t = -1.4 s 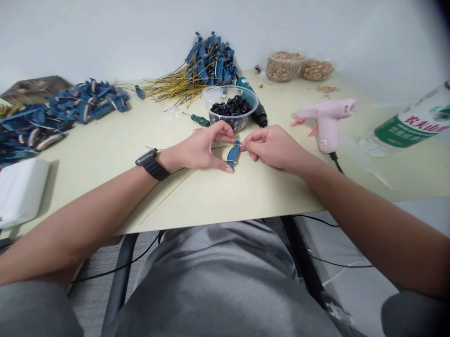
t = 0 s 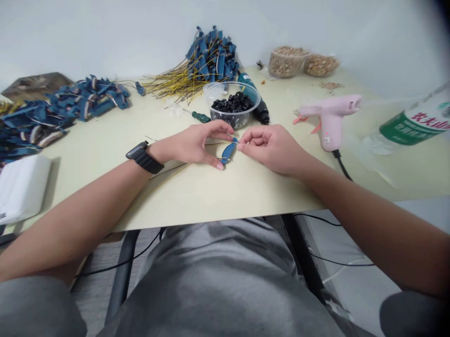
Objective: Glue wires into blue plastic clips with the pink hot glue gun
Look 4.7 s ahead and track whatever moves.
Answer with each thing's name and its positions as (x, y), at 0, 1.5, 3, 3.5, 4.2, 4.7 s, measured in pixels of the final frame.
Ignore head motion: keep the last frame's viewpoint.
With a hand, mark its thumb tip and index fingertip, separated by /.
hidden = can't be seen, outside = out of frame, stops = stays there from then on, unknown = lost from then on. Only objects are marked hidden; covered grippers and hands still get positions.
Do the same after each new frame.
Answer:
left hand: (223, 174)/(236, 137) (233, 171)/(233, 139) (230, 156)/(229, 157) (227, 156)/(227, 157) stops
right hand: (239, 148)/(243, 152) (238, 163)/(237, 159) (236, 161)/(238, 160) stops

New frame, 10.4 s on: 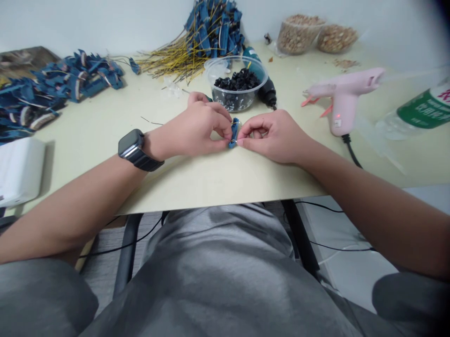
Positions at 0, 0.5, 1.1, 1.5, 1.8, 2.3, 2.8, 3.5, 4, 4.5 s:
right hand: (238, 146)/(240, 146) (239, 145)/(239, 146) (237, 145)/(240, 147) (238, 145)/(239, 146) (237, 145)/(240, 146) (237, 146)/(242, 144) (236, 145)/(240, 144) (236, 145)/(241, 145) (233, 144)/(242, 144) (241, 134)/(242, 136)

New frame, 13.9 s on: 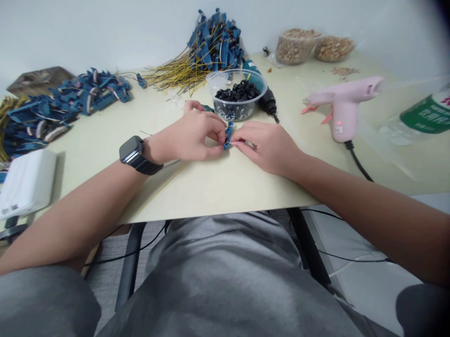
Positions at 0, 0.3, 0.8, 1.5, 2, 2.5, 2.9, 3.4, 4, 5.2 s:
blue plastic clip with wires: (229, 135) (229, 135) (229, 134) (231, 133) (230, 136) (231, 136) (231, 136) (231, 135) (231, 135) (252, 140)
left hand: (224, 151)/(219, 149) (223, 151)/(220, 147) (223, 151)/(222, 145) (228, 150)/(229, 140) (228, 150)/(233, 140) (229, 151)/(230, 145) (230, 150)/(229, 144) (231, 151)/(229, 144) (233, 151)/(229, 144) (254, 155)/(256, 149)
right hand: (236, 143)/(231, 147) (236, 143)/(230, 147) (234, 143)/(230, 146) (234, 142)/(232, 146) (233, 142)/(232, 146) (233, 142)/(234, 146) (233, 143)/(236, 147) (233, 143)/(236, 147) (237, 139)/(237, 145) (291, 77)/(295, 97)

